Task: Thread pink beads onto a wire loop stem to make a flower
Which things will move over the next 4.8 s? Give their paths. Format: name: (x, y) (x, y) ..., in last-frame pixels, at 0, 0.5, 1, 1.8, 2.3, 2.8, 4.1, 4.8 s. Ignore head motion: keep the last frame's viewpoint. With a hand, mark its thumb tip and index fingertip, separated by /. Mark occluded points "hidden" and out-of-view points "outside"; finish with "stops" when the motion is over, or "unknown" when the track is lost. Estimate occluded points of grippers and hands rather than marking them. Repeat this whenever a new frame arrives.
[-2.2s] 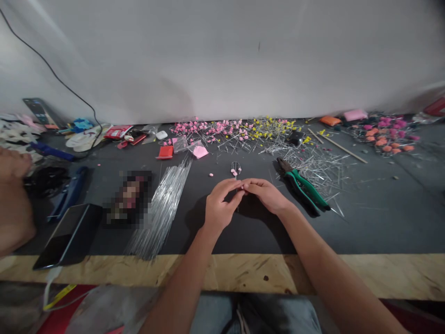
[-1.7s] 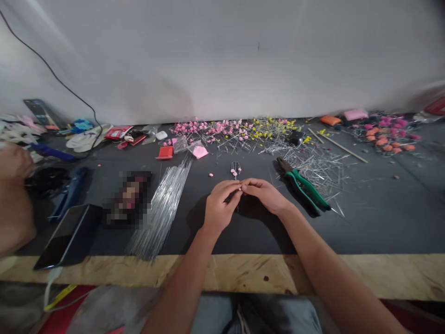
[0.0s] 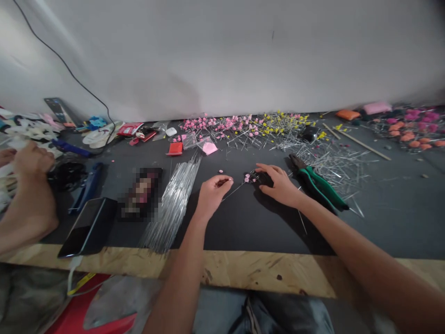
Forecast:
small pink clay bead: (230, 179) (240, 179) (244, 182) (244, 183) (244, 183) hidden hidden hidden
left hand: (232, 181)/(232, 180) (240, 182)/(244, 182) (244, 183)/(247, 184) (243, 181)/(246, 183) (242, 182)/(246, 183) (228, 170)/(228, 164) (226, 173)/(228, 172) (221, 165)/(222, 163)
right hand: (264, 187)/(256, 165) (266, 184)/(256, 162) (263, 184)/(254, 168) (262, 184)/(253, 170) (262, 183)/(254, 172) (263, 183)/(258, 164) (254, 168)/(253, 166) (242, 162)/(241, 163)

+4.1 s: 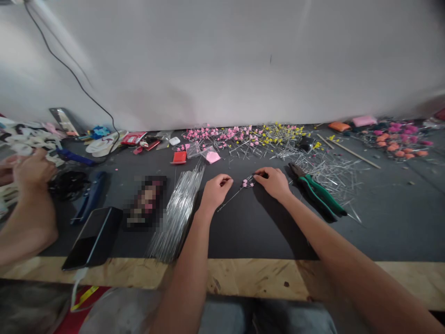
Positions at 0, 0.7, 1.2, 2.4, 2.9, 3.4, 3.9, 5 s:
wire loop stem with pink beads: (241, 188) (251, 189) (258, 191) stops
small pink clay lump: (227, 181) hidden hidden (249, 185) hidden hidden hidden hidden
left hand: (231, 181)/(232, 180) (226, 174)/(226, 172) (233, 168)/(231, 168) (251, 188)/(252, 190) (253, 192)/(253, 188) (256, 192)/(259, 190) (256, 192)/(261, 188) (233, 177)/(234, 174)
right hand: (256, 176)/(256, 174) (245, 170)/(244, 172) (260, 173)/(256, 170) (256, 191)/(252, 189) (257, 190)/(252, 192) (259, 189)/(254, 192) (259, 188)/(254, 190) (264, 182)/(260, 181)

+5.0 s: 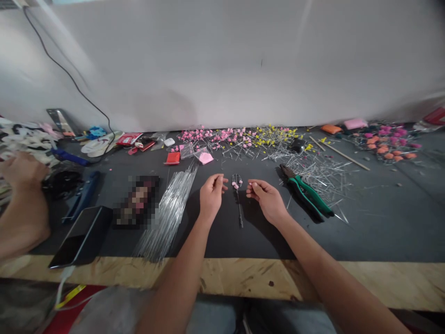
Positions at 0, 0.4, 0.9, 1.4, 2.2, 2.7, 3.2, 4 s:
left hand: (222, 178)/(224, 175) (221, 178)/(222, 176) (218, 174)/(219, 173) (237, 188)/(242, 183) (243, 192)/(248, 189) (227, 182)/(231, 180) (233, 183)/(233, 179) (217, 182)/(218, 178)
right hand: (253, 184)/(249, 182) (252, 184)/(250, 182) (251, 183)/(248, 182) (248, 187)/(247, 187) (249, 189)/(247, 192) (253, 184)/(250, 183) (252, 186)/(249, 184) (249, 189)/(247, 188)

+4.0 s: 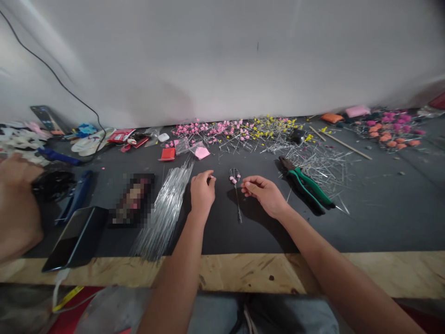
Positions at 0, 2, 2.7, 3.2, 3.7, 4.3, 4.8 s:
right hand: (247, 184)/(245, 183) (246, 188)/(243, 186) (243, 201)/(242, 205) (246, 192)/(241, 194) (247, 190)/(243, 194) (245, 186)/(241, 192) (245, 185)/(241, 190)

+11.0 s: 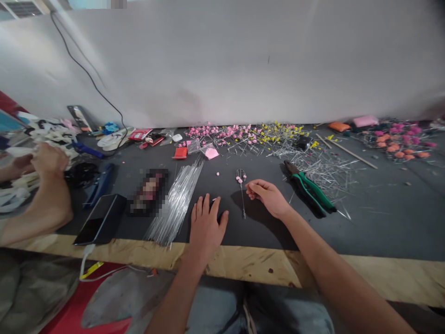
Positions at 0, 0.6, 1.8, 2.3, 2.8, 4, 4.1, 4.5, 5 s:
thin pink clay piece: hidden (215, 199) (212, 201) hidden hidden (247, 189) (247, 189) (247, 192) (224, 187)
left hand: (225, 213)/(218, 198) (225, 212)/(222, 197) (217, 216)/(212, 201) (212, 204)/(209, 202) (215, 199)/(217, 198) (245, 193)/(246, 188) (245, 193)/(247, 190) (245, 194)/(246, 192) (226, 190)/(225, 188)
right hand: (251, 185)/(248, 188) (252, 185)/(248, 188) (252, 185)/(249, 189) (252, 185)/(248, 189) (251, 186)/(247, 189) (249, 187)/(248, 192) (249, 188)/(248, 192) (249, 189)/(248, 193) (247, 192)/(247, 165)

